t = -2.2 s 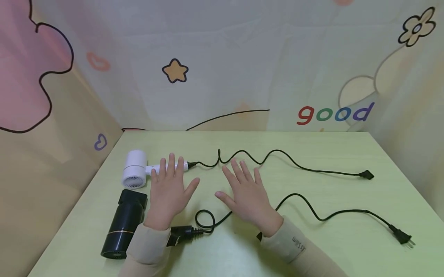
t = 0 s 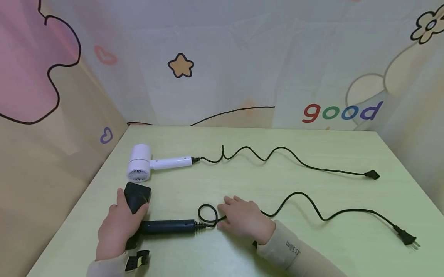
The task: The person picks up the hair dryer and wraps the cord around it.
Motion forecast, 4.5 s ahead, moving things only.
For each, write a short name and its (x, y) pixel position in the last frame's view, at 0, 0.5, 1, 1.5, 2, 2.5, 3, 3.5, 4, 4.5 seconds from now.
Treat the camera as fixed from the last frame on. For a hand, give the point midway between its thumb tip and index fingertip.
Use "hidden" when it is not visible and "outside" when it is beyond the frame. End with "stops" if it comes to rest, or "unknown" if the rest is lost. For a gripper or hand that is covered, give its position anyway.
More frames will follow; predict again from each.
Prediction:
black hair dryer with power cord: (141, 225) (142, 224) (142, 225) (146, 217) (183, 190) (222, 166) (239, 154) (225, 141) (213, 137) (211, 139)
left hand: (141, 192) (140, 198) (143, 205) (142, 196) (163, 165) (200, 146) (217, 141) (204, 132) (196, 127) (196, 126)
right hand: (221, 213) (227, 217) (232, 217) (231, 207) (247, 182) (265, 163) (262, 164) (238, 183) (235, 186) (243, 179)

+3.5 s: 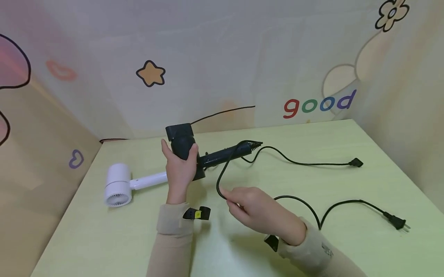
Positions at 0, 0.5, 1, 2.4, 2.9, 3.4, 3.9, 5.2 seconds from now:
black hair dryer with power cord: (199, 162) (190, 159) (190, 158) (189, 160) (191, 166) (194, 173) (196, 179) (200, 182)
left hand: (184, 141) (175, 136) (174, 136) (176, 135) (183, 136) (193, 140) (200, 146) (206, 150)
right hand: (225, 192) (223, 195) (231, 186) (254, 176) (258, 168) (261, 156) (268, 151) (282, 145)

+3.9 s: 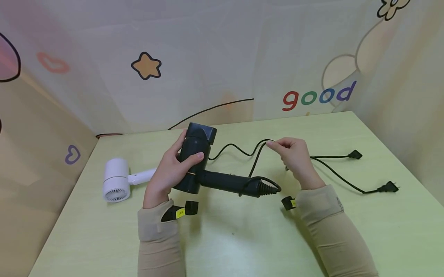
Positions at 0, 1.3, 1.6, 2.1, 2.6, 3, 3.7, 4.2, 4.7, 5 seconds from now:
black hair dryer with power cord: (195, 174) (198, 177) (198, 175) (198, 172) (198, 166) (194, 163) (192, 161) (186, 159) stops
left hand: (199, 141) (204, 145) (202, 143) (197, 140) (192, 136) (185, 135) (181, 133) (174, 131) stops
right hand: (267, 145) (281, 139) (280, 143) (274, 150) (259, 167) (247, 179) (241, 193) (240, 198) (242, 191) (244, 186)

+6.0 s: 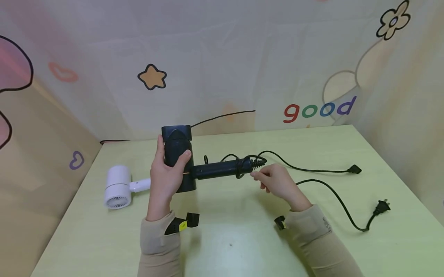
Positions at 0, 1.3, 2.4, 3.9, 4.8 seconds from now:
black hair dryer with power cord: (189, 172) (199, 183) (199, 180) (181, 167) (180, 166)
left hand: (180, 142) (202, 149) (200, 147) (167, 142) (166, 142)
right hand: (254, 176) (257, 167) (257, 169) (244, 188) (243, 201)

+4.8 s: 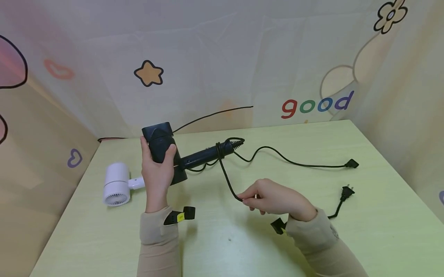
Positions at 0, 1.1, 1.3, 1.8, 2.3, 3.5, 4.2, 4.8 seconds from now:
black hair dryer with power cord: (178, 162) (179, 163) (180, 164) (182, 166) (182, 168) (185, 178) (197, 183) (199, 182)
left hand: (164, 139) (167, 140) (168, 139) (172, 140) (174, 140) (187, 146) (204, 150) (205, 150)
right hand: (241, 197) (246, 187) (246, 186) (249, 181) (252, 177) (260, 163) (260, 161) (263, 158)

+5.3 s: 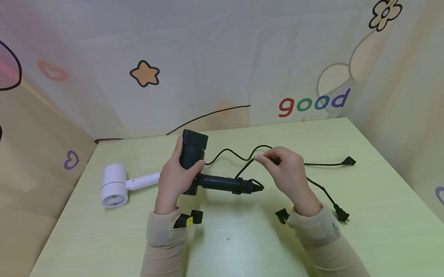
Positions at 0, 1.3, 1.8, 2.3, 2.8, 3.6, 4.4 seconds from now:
black hair dryer with power cord: (196, 178) (180, 165) (174, 163) (172, 161) (174, 162) (177, 163) (179, 165)
left hand: (196, 147) (166, 139) (159, 140) (157, 139) (159, 139) (164, 139) (167, 140)
right hand: (259, 158) (245, 176) (240, 189) (240, 194) (238, 194) (236, 190) (243, 187)

